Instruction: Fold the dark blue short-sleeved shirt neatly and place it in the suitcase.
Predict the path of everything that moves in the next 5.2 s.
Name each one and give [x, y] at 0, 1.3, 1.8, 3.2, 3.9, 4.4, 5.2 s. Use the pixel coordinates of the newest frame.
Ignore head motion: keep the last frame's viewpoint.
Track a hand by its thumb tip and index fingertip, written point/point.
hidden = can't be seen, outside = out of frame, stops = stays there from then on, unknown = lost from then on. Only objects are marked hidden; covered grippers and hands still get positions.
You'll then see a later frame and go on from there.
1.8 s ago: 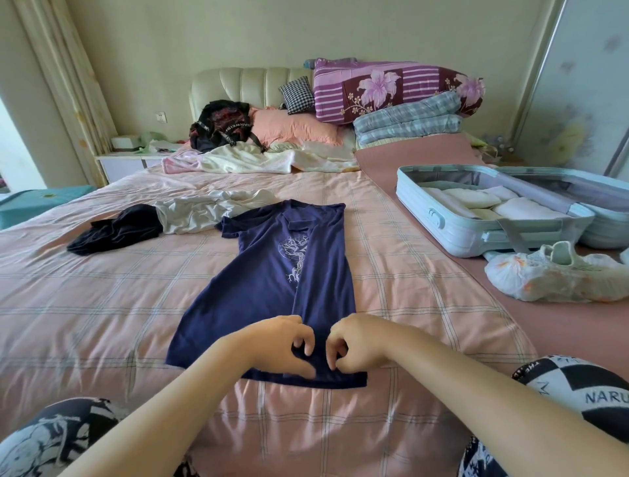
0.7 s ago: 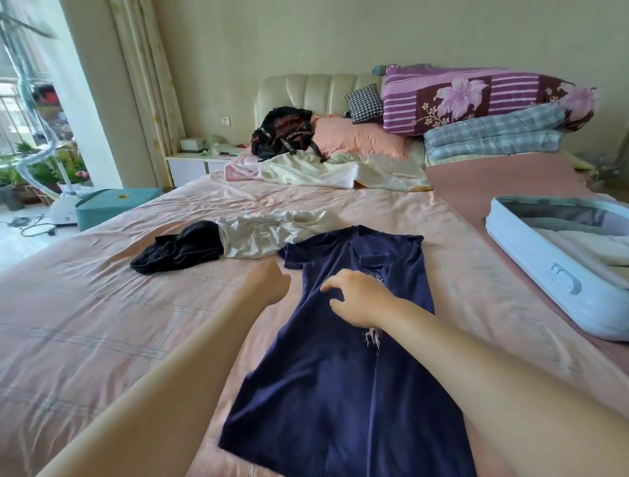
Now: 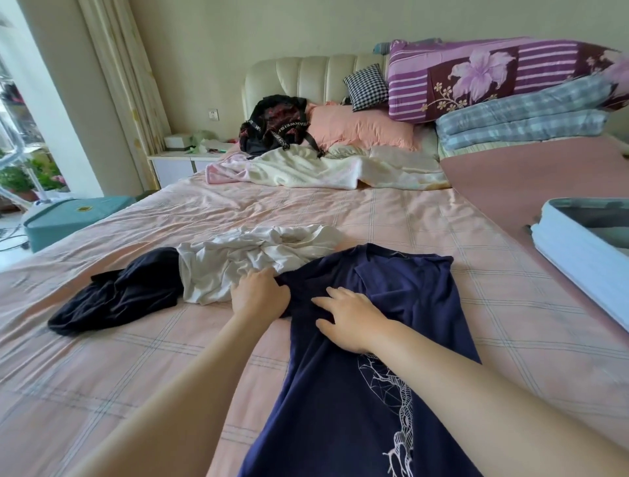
dark blue short-sleeved shirt: [374, 369] [401, 360] [401, 358] [398, 355] [401, 368] [408, 421] [426, 469]
left hand: [278, 286]/[276, 283] [365, 254]/[370, 255] [361, 243]/[372, 239] [353, 227]/[360, 227] [399, 312]/[395, 284] [384, 410]/[377, 388] outside
right hand: [317, 318]/[313, 293] [434, 253]/[435, 264] [441, 275]/[447, 256] [434, 266]/[435, 271] [446, 300]/[421, 272] [436, 405]/[402, 375] outside

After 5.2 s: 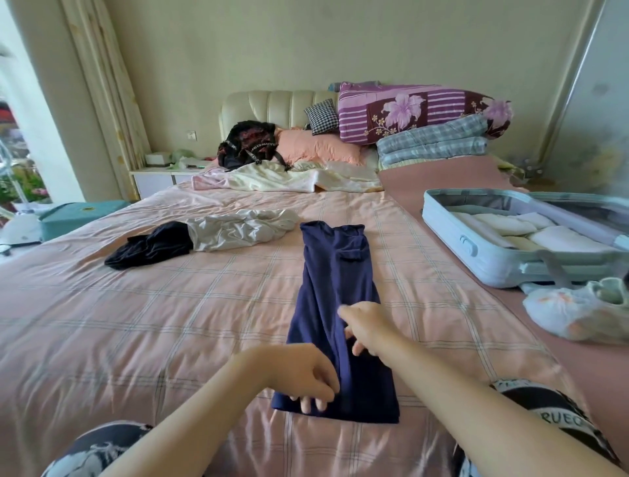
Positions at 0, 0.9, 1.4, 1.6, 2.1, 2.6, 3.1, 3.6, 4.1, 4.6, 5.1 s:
dark blue short-sleeved shirt: [334, 305] [337, 300] [341, 321] [341, 321] [344, 314] [343, 311] [340, 308] [339, 328] [340, 325] [338, 303] [338, 287]
left hand: [332, 393]/[336, 391] [294, 399]/[304, 392] [309, 288]/[318, 290] [308, 258]/[318, 257] [307, 238]/[310, 231] [319, 249]/[318, 242] [330, 260]/[323, 248] [332, 327]/[329, 294] [282, 393]/[317, 363] [290, 319]/[286, 336] [316, 324]/[336, 301]
right hand: [344, 311]/[345, 319] [357, 389]/[354, 389] [353, 274]/[344, 281] [347, 253]/[340, 254] [334, 234]/[338, 239] [346, 234]/[342, 232] [349, 260]/[352, 246] [349, 325]/[344, 294] [409, 398]/[352, 374] [384, 333]/[373, 328] [373, 298]/[358, 291]

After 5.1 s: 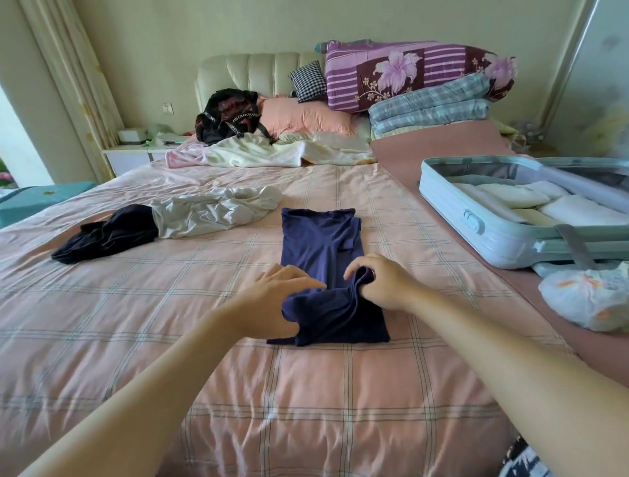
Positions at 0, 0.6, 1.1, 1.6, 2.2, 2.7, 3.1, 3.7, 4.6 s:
left hand: [296, 323]/[320, 295] [313, 264]/[323, 255] [332, 298]/[334, 271] [290, 334]/[314, 288] [275, 265]/[287, 260] [329, 282]/[338, 266] [323, 287]/[319, 265] [308, 282]/[317, 270] [294, 262]/[287, 255]
right hand: [364, 289]/[346, 281] [358, 261]/[359, 243] [336, 290]/[330, 266] [353, 336]/[335, 284] [370, 261]/[370, 266] [345, 276]/[326, 252] [338, 277]/[337, 260] [354, 283]/[350, 270] [358, 257]/[362, 247]

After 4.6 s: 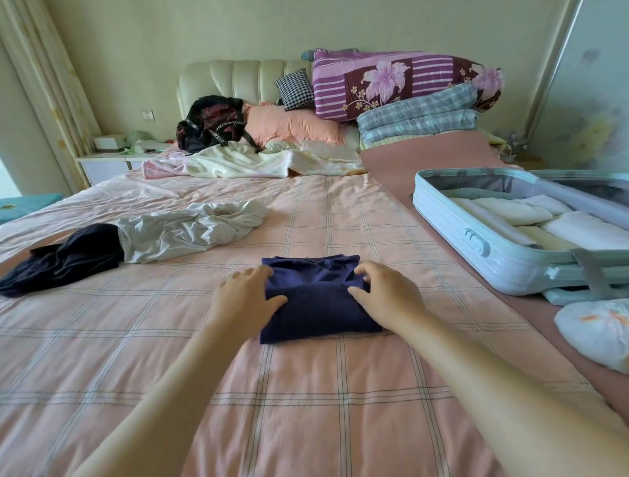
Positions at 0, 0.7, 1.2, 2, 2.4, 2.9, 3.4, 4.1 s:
dark blue short-sleeved shirt: [317, 300] [314, 293] [315, 291] [326, 289] [328, 289] [306, 297] [294, 329] [445, 281]
left hand: [280, 293]/[271, 284] [281, 316]/[293, 312] [283, 271]/[275, 249] [336, 313]/[330, 265] [316, 312]/[319, 269] [276, 302]/[293, 279] [253, 312]/[249, 293] [416, 280]/[405, 239]
right hand: [352, 286]/[357, 273] [355, 310]/[342, 305] [357, 268]/[360, 253] [363, 280]/[380, 288] [364, 280]/[374, 276] [338, 312]/[345, 301] [302, 312]/[293, 284] [440, 275]/[444, 237]

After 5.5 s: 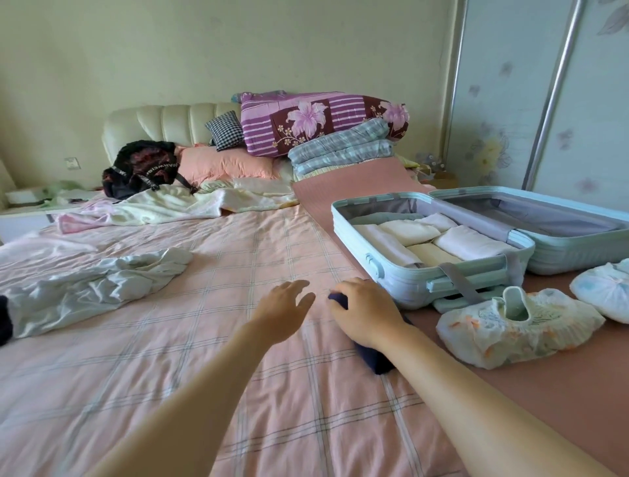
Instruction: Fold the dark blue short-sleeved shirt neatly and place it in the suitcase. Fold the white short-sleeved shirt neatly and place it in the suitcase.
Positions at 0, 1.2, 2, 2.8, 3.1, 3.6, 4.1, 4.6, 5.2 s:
dark blue short-sleeved shirt: [371, 344] hidden [371, 320] stops
white short-sleeved shirt: [96, 288] [90, 284] [132, 366] [89, 382] [98, 380] [83, 391] [71, 394] [42, 469] [86, 456]
left hand: [311, 292]/[309, 281] [49, 310]/[60, 313] [122, 360]/[134, 334] [12, 406]/[39, 359] outside/[12, 352] [71, 357]/[92, 319] outside [22, 446]/[25, 457] [38, 440]/[44, 453]
right hand: [331, 299]/[330, 290] [139, 298]/[128, 297] [168, 332]/[159, 326] [140, 350]/[118, 345] [170, 341]/[175, 341] [167, 337]/[154, 334] [147, 344]/[133, 328] [118, 469]/outside [163, 350]/[159, 335]

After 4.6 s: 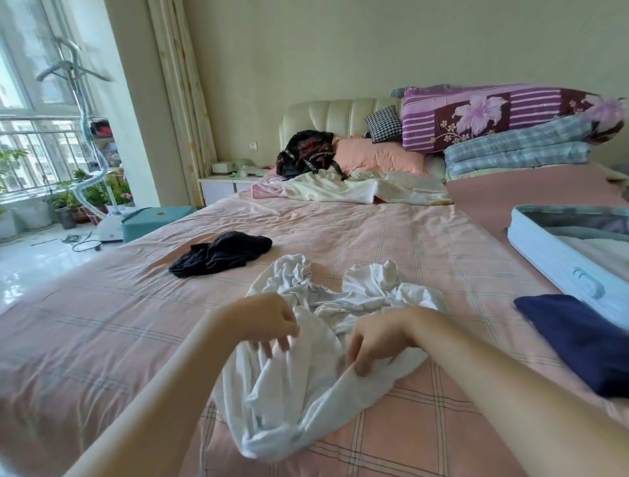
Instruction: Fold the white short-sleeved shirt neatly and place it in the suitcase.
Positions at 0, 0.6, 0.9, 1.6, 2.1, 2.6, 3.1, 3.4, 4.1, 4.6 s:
white short-sleeved shirt: [314, 349] [319, 355] [327, 351] [336, 338] [351, 328] [352, 332] [339, 341] [363, 322] [371, 324] [341, 305]
left hand: [299, 330]/[297, 338] [301, 331]/[303, 340] [298, 309]/[304, 309] [361, 276]/[355, 258] [371, 291]/[381, 272] [370, 305]/[371, 317] [346, 289]/[346, 300] [360, 248]/[364, 251] [330, 260]/[356, 256] [290, 220]/[287, 228]
right hand: [357, 371]/[345, 376] [364, 300]/[357, 287] [386, 272]/[382, 279] [407, 273]/[401, 270] [454, 296]/[445, 274] [436, 311]/[440, 312] [389, 300]/[377, 286] [460, 257]/[457, 265] [401, 274]/[385, 265] [383, 247]/[376, 249]

